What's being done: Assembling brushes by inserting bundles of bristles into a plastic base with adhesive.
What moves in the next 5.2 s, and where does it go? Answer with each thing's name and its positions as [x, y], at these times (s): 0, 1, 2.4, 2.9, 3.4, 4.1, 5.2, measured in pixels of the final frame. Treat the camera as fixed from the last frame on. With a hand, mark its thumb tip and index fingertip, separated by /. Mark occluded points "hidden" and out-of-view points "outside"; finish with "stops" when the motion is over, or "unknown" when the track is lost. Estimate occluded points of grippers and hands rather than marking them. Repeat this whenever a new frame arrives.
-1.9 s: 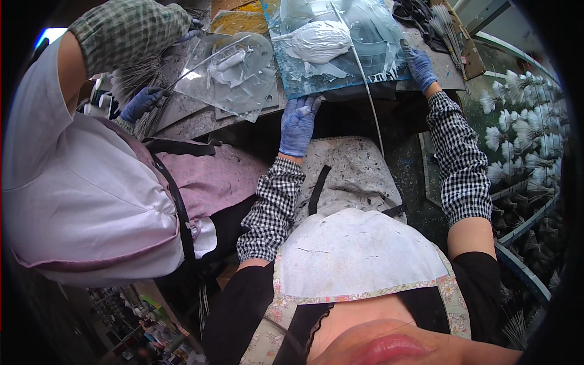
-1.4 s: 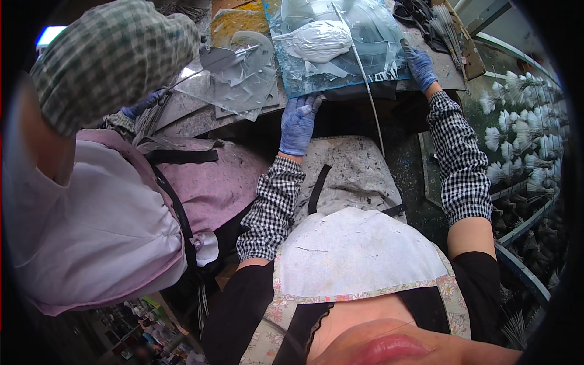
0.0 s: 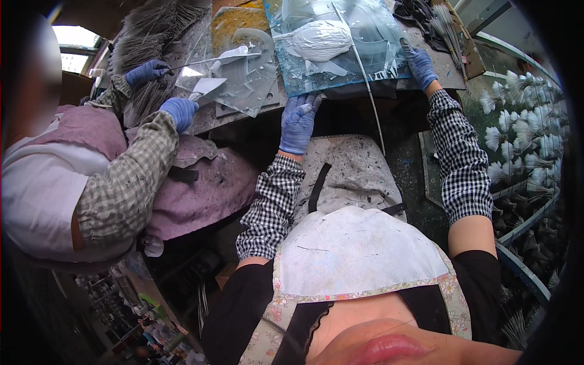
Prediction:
left hand: [307, 109]/[308, 84] [308, 109]/[307, 82] [307, 108]/[308, 82] [308, 108]/[308, 83] [310, 109]/[307, 83] [319, 110]/[308, 84] [297, 104]/[299, 88]

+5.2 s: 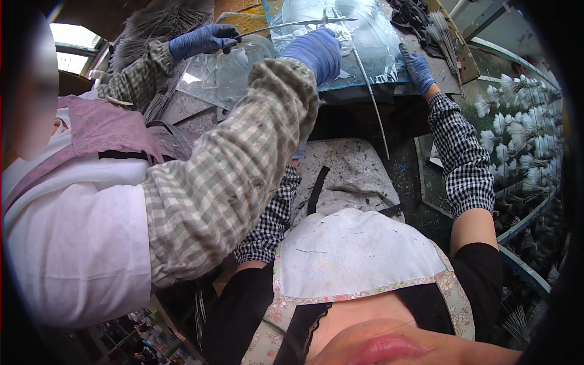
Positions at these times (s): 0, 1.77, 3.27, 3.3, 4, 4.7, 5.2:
left hand: [299, 106]/[302, 91] [313, 118]/[315, 100] [316, 116]/[319, 93] [316, 116]/[319, 93] [315, 115]/[318, 92] [308, 119]/[312, 100] [304, 114]/[311, 113]
right hand: [399, 47]/[400, 59] [405, 65]/[406, 83] [418, 79]/[410, 67] [418, 79]/[410, 66] [415, 77]/[409, 67] [404, 70]/[404, 67] [408, 75]/[410, 78]

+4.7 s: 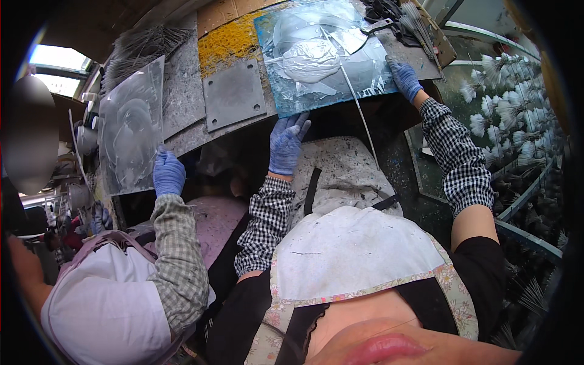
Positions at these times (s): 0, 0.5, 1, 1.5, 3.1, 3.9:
long thin metal spreading rod: [354, 94] [354, 94] [354, 94] [354, 94] [355, 79] [339, 82]
left hand: [295, 128]/[297, 107] [290, 121]/[297, 119] [283, 134]/[286, 125] [246, 109]/[246, 100] [256, 105]/[253, 103] [258, 106]/[256, 104]
right hand: [387, 64]/[386, 60] [391, 68]/[393, 70] [397, 136]/[393, 141] [382, 196]/[382, 201] [383, 142]/[381, 143] [377, 143]/[375, 146]

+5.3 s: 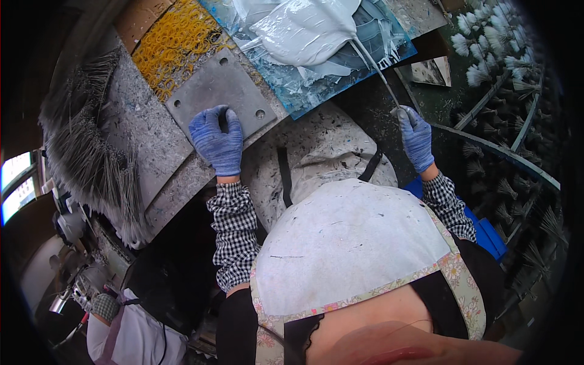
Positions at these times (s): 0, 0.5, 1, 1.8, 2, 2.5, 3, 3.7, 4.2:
long thin metal spreading rod: [358, 44] [304, 69] [359, 44] [335, 50] [309, 64] [345, 47] [349, 49] [307, 66] [366, 44]
right hand: [398, 114]/[393, 113] [371, 130]/[367, 127] [400, 112]/[395, 109] [387, 118]/[384, 115] [373, 128]/[368, 124] [393, 110]/[389, 108] [390, 116]/[386, 112] [368, 127]/[365, 124] [401, 106]/[397, 103]

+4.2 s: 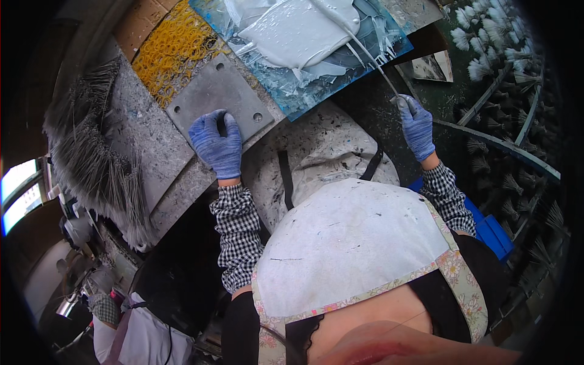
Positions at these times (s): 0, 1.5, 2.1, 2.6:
bunch of grey bristles: hidden [147, 186] [156, 201] [166, 209]
left hand: [228, 115]/[225, 114] [162, 180]/[136, 173] [175, 196]/[152, 189] [176, 202]/[155, 197]
right hand: [398, 102]/[394, 100] [128, 179]/[124, 181] [118, 176]/[118, 174] [135, 183]/[134, 184]

